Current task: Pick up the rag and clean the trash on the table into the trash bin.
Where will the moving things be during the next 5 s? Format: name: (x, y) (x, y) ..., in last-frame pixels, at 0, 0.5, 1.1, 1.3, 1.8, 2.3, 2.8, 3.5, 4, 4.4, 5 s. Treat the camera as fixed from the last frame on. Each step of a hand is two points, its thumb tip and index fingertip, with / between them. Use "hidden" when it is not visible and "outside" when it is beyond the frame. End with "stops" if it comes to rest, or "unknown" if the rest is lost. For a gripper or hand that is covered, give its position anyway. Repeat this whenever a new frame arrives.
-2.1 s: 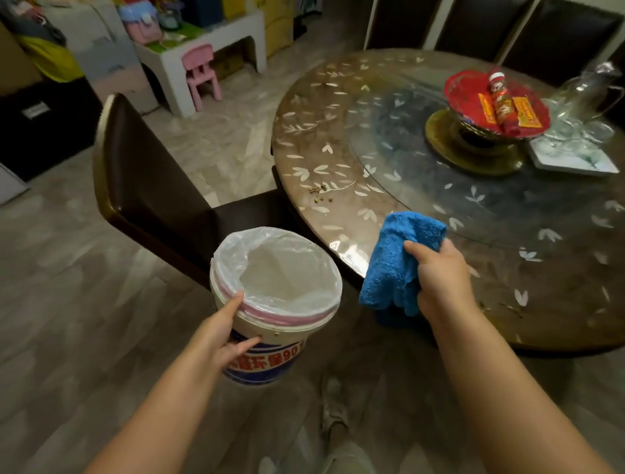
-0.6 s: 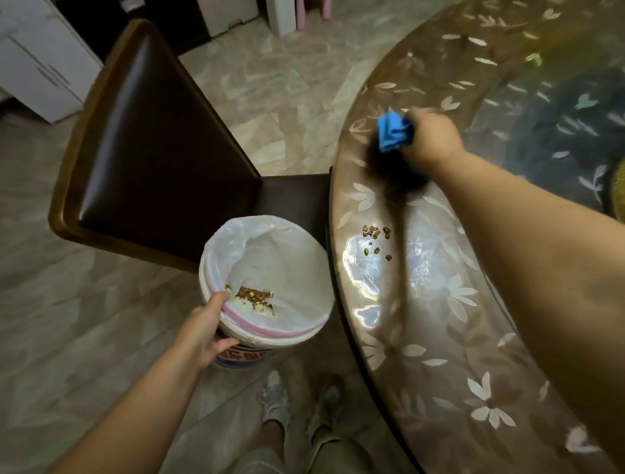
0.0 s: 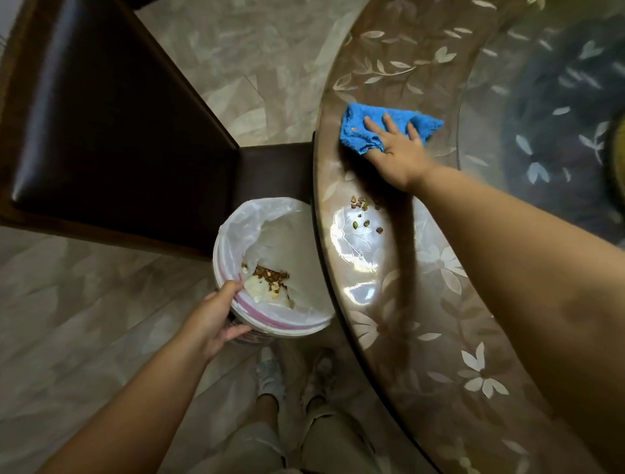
white plastic trash bucket with liner: (273, 271) (287, 280) (286, 286) (286, 289) (277, 297) (271, 301) (267, 297) (288, 288) (290, 293) (300, 311) (303, 311)
blue rag: (385, 129) (382, 167) (362, 244) (344, 274) (325, 289) (305, 289) (350, 271) (411, 160) (422, 189) (426, 287) (456, 327)
left hand: (246, 284)/(250, 286) (264, 290)/(261, 293) (270, 297)/(264, 300) (271, 299)/(265, 302) (271, 306)/(265, 308) (256, 311)/(254, 313) (252, 308)/(247, 309) (272, 295)/(267, 297) (279, 302)/(275, 305) (289, 320)/(283, 319) (291, 317)/(285, 318)
right hand: (363, 149)/(366, 123) (362, 186)/(362, 158) (338, 261)/(336, 229) (314, 293)/(312, 259) (297, 299)/(296, 274) (322, 261)/(301, 276) (383, 238)/(361, 244) (382, 185)/(388, 138) (412, 208)/(400, 173) (417, 313)/(404, 265) (430, 327)/(442, 290)

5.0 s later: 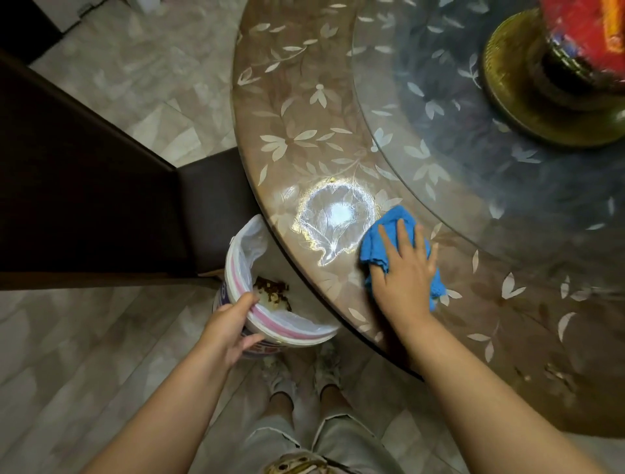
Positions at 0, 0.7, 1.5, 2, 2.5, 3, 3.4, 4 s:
white plastic trash bucket with liner: (270, 289) (250, 270) (258, 278) (300, 334) (373, 428) (445, 460) outside outside
blue rag: (398, 254) (323, 139) (307, 166) (337, 282) (403, 402) outside outside (580, 373)
few brown food crumbs: (553, 374) (553, 374) (553, 374) (553, 374) (553, 374) (553, 374) (553, 374) (527, 377)
left hand: (260, 298)/(257, 302) (239, 279)/(238, 283) (255, 294)/(253, 296) (290, 351)/(287, 349) (353, 448)/(347, 434) outside/(419, 473) outside outside
right hand: (376, 260)/(381, 228) (309, 117)/(328, 102) (281, 173)/(271, 165) (310, 296)/(298, 295) (416, 364)/(403, 374) outside outside (575, 380)/(578, 347)

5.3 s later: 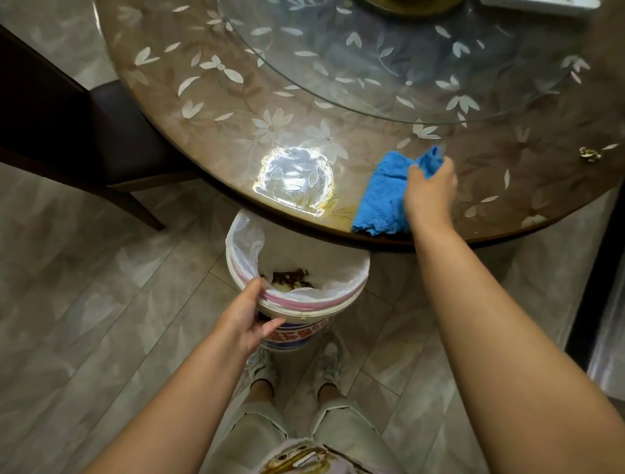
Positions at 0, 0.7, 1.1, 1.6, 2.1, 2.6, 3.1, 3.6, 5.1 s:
white plastic trash bucket with liner: (295, 281) (278, 266) (256, 261) (269, 264) (293, 272) (292, 271) (264, 252) (243, 241) (371, 351)
blue rag: (393, 193) (354, 145) (287, 157) (419, 186) (474, 193) (327, 188) (369, 139) (269, 83) (444, 325)
left hand: (274, 288)/(276, 290) (256, 277)/(258, 280) (238, 273)/(240, 274) (253, 274)/(255, 275) (277, 276)/(278, 278) (278, 277)/(281, 280) (247, 263)/(251, 264) (225, 258)/(230, 257) (355, 364)/(356, 361)
right hand: (416, 164)/(437, 160) (337, 137)/(343, 121) (288, 182)/(266, 148) (397, 206)/(399, 173) (463, 222)/(458, 192) (330, 210)/(309, 184) (338, 152)/(351, 120) (267, 104)/(249, 80) (469, 335)/(460, 305)

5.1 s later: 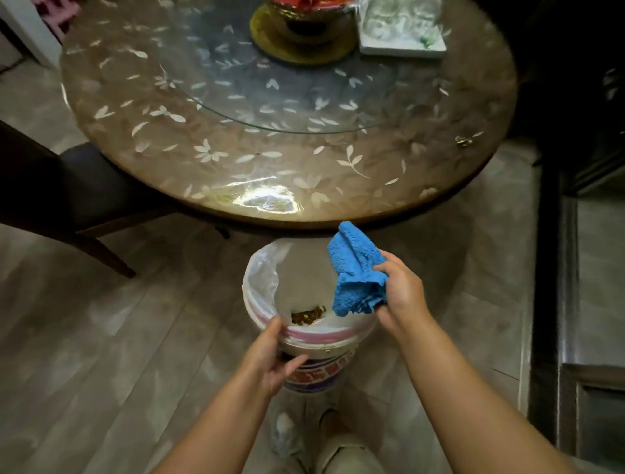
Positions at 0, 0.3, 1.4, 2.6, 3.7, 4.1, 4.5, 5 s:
white plastic trash bucket with liner: (308, 311) (340, 320) (508, 284) (502, 221) (491, 215) (496, 215) stops
blue rag: (356, 271) (391, 280) (574, 238) (508, 111) (480, 92) (465, 126) (475, 147) (504, 157)
small clump of yellowish shell scraps: (463, 142) (463, 142) (463, 142) (463, 142) (463, 142) (461, 148) (475, 169) hidden
left hand: (293, 321)/(297, 324) (331, 336)/(331, 339) (493, 297)/(488, 301) (489, 231)/(490, 239) (485, 231)/(488, 232) (491, 228)/(492, 230) stops
right hand: (374, 273)/(366, 254) (411, 283)/(403, 261) (596, 243)/(593, 220) (515, 113)/(506, 99) (487, 105)/(470, 92) (479, 139)/(456, 127) (494, 157)/(467, 150) (516, 152)/(499, 142)

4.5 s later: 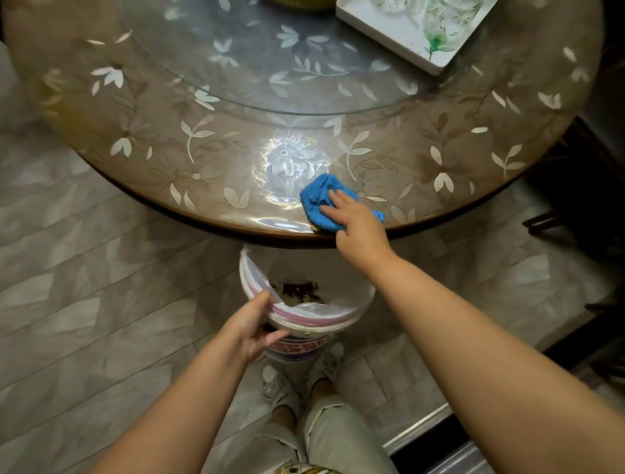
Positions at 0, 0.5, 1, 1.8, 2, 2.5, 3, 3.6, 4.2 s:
white plastic trash bucket with liner: (306, 299) (300, 303) (287, 295) (239, 283) (231, 278) (228, 276) (254, 285) (258, 292) (226, 282)
blue rag: (332, 202) (326, 235) (391, 155) (255, 165) (390, 148) (267, 194) (434, 182) (284, 217) (393, 154)
left hand: (279, 303)/(284, 304) (273, 308)/(277, 309) (258, 305)/(264, 306) (215, 300)/(221, 299) (208, 290)/(212, 291) (212, 284)/(214, 285) (233, 289)/(237, 292) (242, 292)/(245, 296) (203, 294)/(207, 294)
right hand: (346, 230)/(323, 200) (354, 240)/(328, 211) (385, 164)/(397, 145) (275, 178)/(266, 154) (388, 163)/(396, 141) (271, 225)/(260, 194) (437, 185)/(458, 165) (278, 249)/(276, 212) (368, 154)/(387, 143)

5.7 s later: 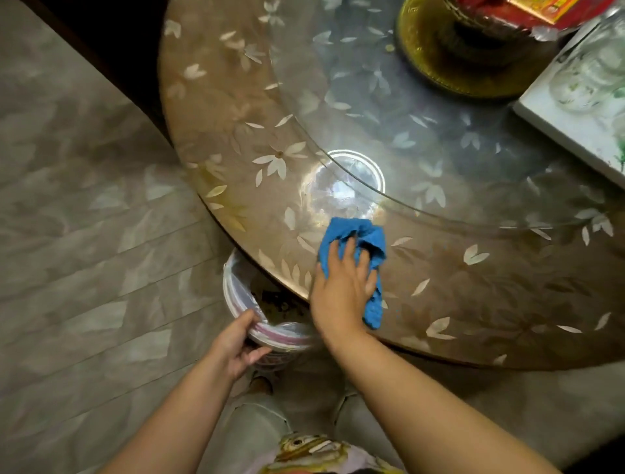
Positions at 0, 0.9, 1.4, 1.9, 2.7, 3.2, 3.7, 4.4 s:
white plastic trash bucket with liner: (269, 309) (219, 281) (210, 275) (201, 262) (148, 166) (81, 141) outside outside
blue rag: (353, 259) (314, 233) (383, 233) (325, 217) (250, 77) (33, 109) outside outside
left hand: (262, 320)/(265, 322) (203, 287)/(206, 289) (191, 278)/(194, 280) (180, 271)/(186, 276) (119, 186)/(132, 190) (45, 168)/(52, 168) outside outside
right hand: (320, 264)/(336, 234) (285, 236)/(296, 223) (377, 237)/(385, 229) (295, 217)/(317, 203) (223, 70)/(245, 63) (50, 84)/(50, 95) outside outside

